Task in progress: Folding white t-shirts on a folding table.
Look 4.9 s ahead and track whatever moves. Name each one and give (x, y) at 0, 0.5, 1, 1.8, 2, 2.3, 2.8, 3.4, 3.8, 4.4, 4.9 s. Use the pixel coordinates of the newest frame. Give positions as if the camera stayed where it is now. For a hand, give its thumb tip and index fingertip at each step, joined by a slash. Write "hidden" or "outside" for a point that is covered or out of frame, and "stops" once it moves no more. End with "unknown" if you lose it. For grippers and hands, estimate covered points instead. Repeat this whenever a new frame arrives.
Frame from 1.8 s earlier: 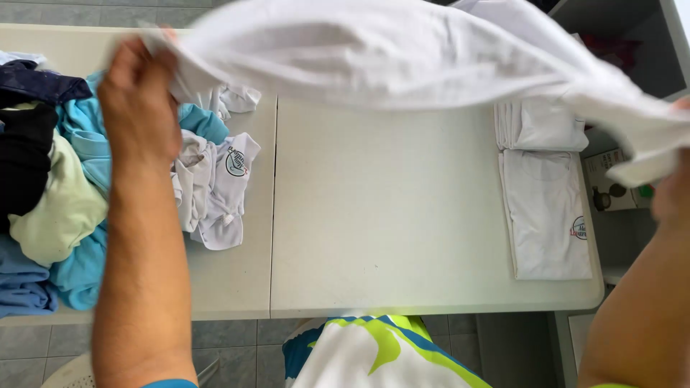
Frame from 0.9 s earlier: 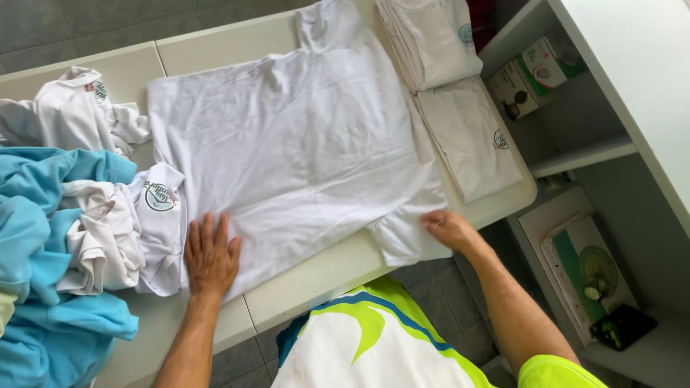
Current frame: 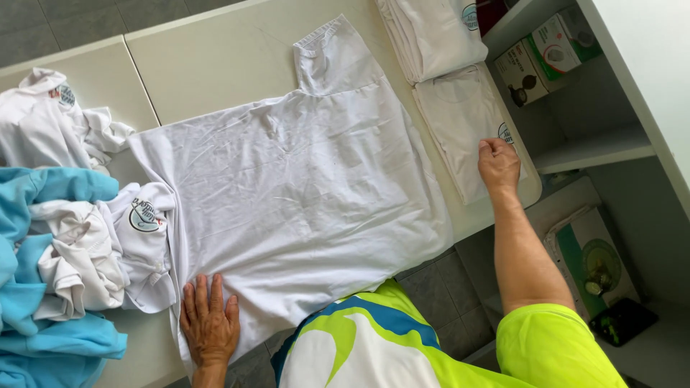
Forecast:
large white t-shirt: (296, 205) (301, 209) (305, 211) (295, 216) (288, 220) (293, 219) (292, 220) (285, 197) (277, 192) (273, 188) (273, 209)
folded white t-shirt with logo: (466, 131) (480, 135) stops
left hand: (235, 299)/(217, 276) (238, 298)/(219, 274) (255, 265)/(244, 249) (121, 180)/(109, 170) (161, 182)/(154, 170) (188, 197)/(168, 180) (183, 200)/(163, 183) (145, 173)/(111, 159) (146, 179)/(112, 165) (200, 239)/(177, 219) (235, 342)/(211, 316)
right hand: (476, 145)/(477, 144) (422, 156)/(420, 147) (379, 160)/(382, 140) (366, 157)/(373, 131) (360, 138)/(360, 125) (318, 85)/(304, 72) (331, 63)/(322, 64) (319, 79)/(322, 56) (310, 86)/(311, 66) (365, 163)/(368, 136) (413, 231)/(424, 207)

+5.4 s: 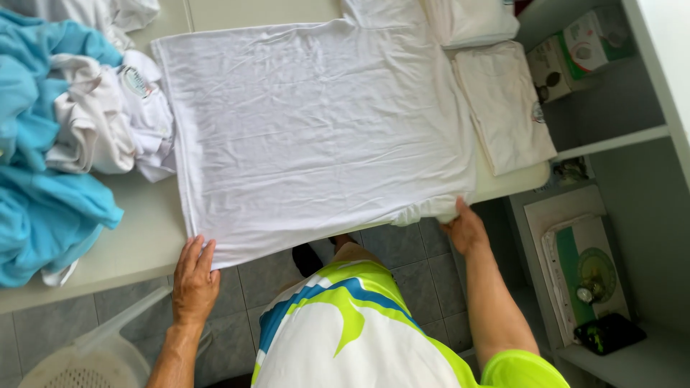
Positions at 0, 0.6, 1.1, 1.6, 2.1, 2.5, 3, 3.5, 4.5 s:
large white t-shirt: (318, 129) (304, 122) (308, 129) (300, 128) (319, 115) (314, 119) (319, 122) (324, 134) (325, 133)
left hand: (215, 270)/(212, 242) (162, 191)/(153, 184) (256, 156)/(246, 136) (374, 150)/(383, 145) (242, 165)/(237, 143) (213, 161)/(212, 157) (261, 176)/(246, 156) (235, 187)/(204, 166) (176, 131)/(176, 124)
right hand: (463, 199)/(455, 194) (458, 115)/(455, 115) (437, 106)/(435, 111) (453, 111)/(456, 106) (435, 118)/(428, 108) (439, 111)/(434, 107) (414, 128)/(417, 107) (425, 143)/(429, 120) (443, 59)/(443, 55)

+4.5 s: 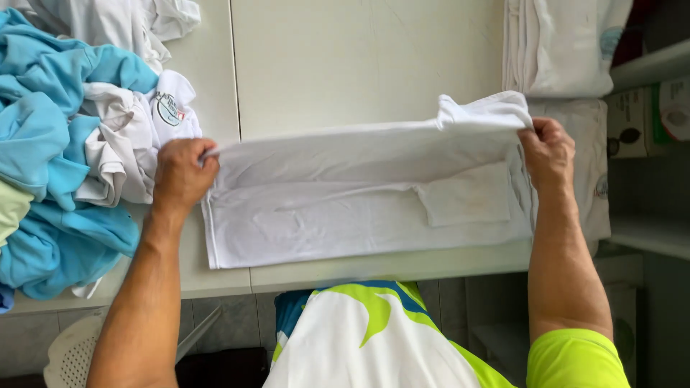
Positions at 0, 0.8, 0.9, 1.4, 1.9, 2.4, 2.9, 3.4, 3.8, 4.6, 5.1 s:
large white t-shirt: (367, 183) (361, 219) (362, 221) (365, 219) (366, 220) (360, 223) (379, 212) (375, 216) (373, 215) (414, 212) (414, 198)
left hand: (213, 154)/(213, 147) (202, 225)/(208, 217) (205, 233)/(211, 223) (424, 224)/(436, 209) (434, 236)/(449, 214) (431, 236)/(446, 214) (341, 212)/(335, 186) (220, 174)/(209, 175) (209, 201)/(195, 216) (420, 222)/(414, 182) (387, 218)/(383, 187)
right hand: (520, 125)/(522, 119) (527, 211)/(528, 202) (517, 220)/(520, 208) (525, 228)/(535, 215) (538, 170)/(535, 174) (556, 169)/(556, 169) (470, 193)/(485, 171) (469, 192)/(485, 171) (464, 190)/(478, 169) (488, 189)/(458, 186) (444, 202)/(466, 176)

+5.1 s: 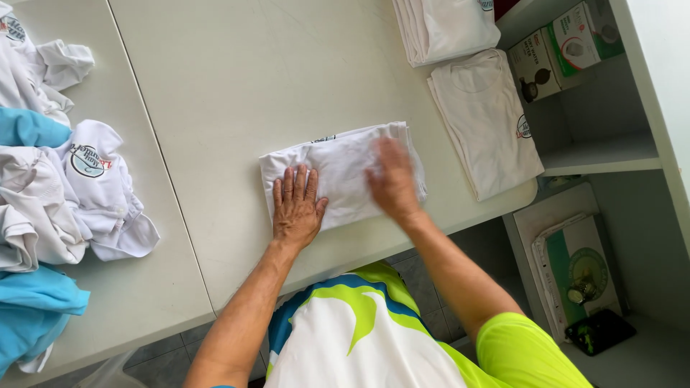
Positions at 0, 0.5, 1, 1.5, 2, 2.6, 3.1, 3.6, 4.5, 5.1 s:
large white t-shirt: (343, 175) (344, 178) (340, 182) (336, 182) (267, 30) (291, 155) (319, 186) (320, 194) (306, 161) (306, 161)
folded white t-shirt with logo: (485, 123) (485, 123) (485, 123) (485, 123) (485, 123) (485, 123) (485, 123) (485, 123) (448, 155) (392, 135)
left hand: (324, 200)/(311, 172) (270, 160)/(265, 151) (286, 174)/(281, 163) (282, 184)/(266, 177) (299, 69)/(288, 59) (308, 197)/(284, 169) (324, 234)/(308, 202) (334, 166)/(327, 137) (389, 151)/(379, 138) (352, 136)/(357, 126)
right hand: (372, 171)/(382, 141) (385, 161)/(400, 130) (384, 164)/(396, 133) (383, 168)/(400, 139) (379, 171)/(397, 145) (337, 175)/(343, 145) (293, 162)/(297, 132) (335, 225)/(344, 192) (475, 161)/(493, 141) (420, 109)/(414, 94)

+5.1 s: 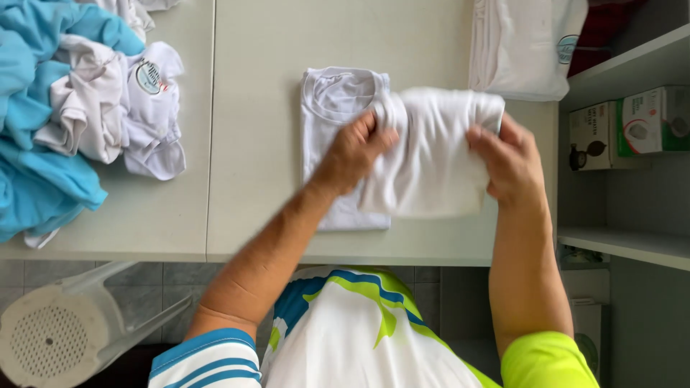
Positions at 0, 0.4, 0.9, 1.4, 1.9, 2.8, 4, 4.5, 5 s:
large white t-shirt: (340, 145) (340, 145) (351, 68) hidden hidden hidden hidden hidden hidden
folded white t-shirt with logo: (433, 151) (336, 143) (348, 150) (426, 187) (518, 188) (510, 180) stops
small white t-shirt with logo: (124, 13) (124, 13) (124, 13) (124, 13) (124, 13) (124, 13) (319, 150) (326, 181) (282, 23)
left hand: (395, 138)/(404, 130) (306, 164)/(304, 170) (320, 177)/(313, 182) (339, 207)/(337, 215) (319, 201)/(321, 211) (160, 45)/(153, 25) (272, 223)/(275, 222) (274, 157)/(274, 150) (154, 82)/(157, 76)
right hand: (471, 135)/(470, 119) (374, 161)/(372, 161) (381, 170)/(398, 156) (394, 187)/(416, 154) (480, 179)/(510, 152) (304, 200)/(320, 179) (404, 134)/(412, 124) (356, 140)/(371, 128) (478, 89)/(488, 79)

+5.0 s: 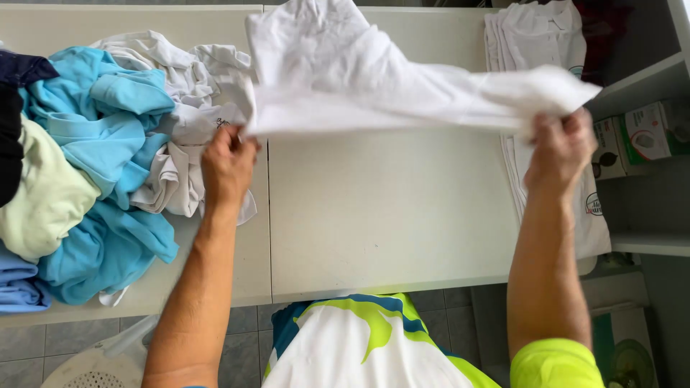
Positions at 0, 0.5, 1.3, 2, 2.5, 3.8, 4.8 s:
small white t-shirt with logo: (367, 81) (369, 145) (365, 160) (405, 197) outside (372, 190) (363, 147)
left hand: (251, 141)/(251, 135) (278, 164)/(279, 152) (265, 186)/(273, 180) (327, 244)/(328, 237) (137, 24)/(133, 26) (314, 182)/(304, 154) (286, 134)/(271, 114)
right hand: (543, 119)/(549, 109) (482, 217)/(502, 205) (501, 223)/(498, 221) (548, 151)/(529, 147) (582, 97)/(576, 89) (475, 191)/(476, 183) (436, 132)/(449, 112)

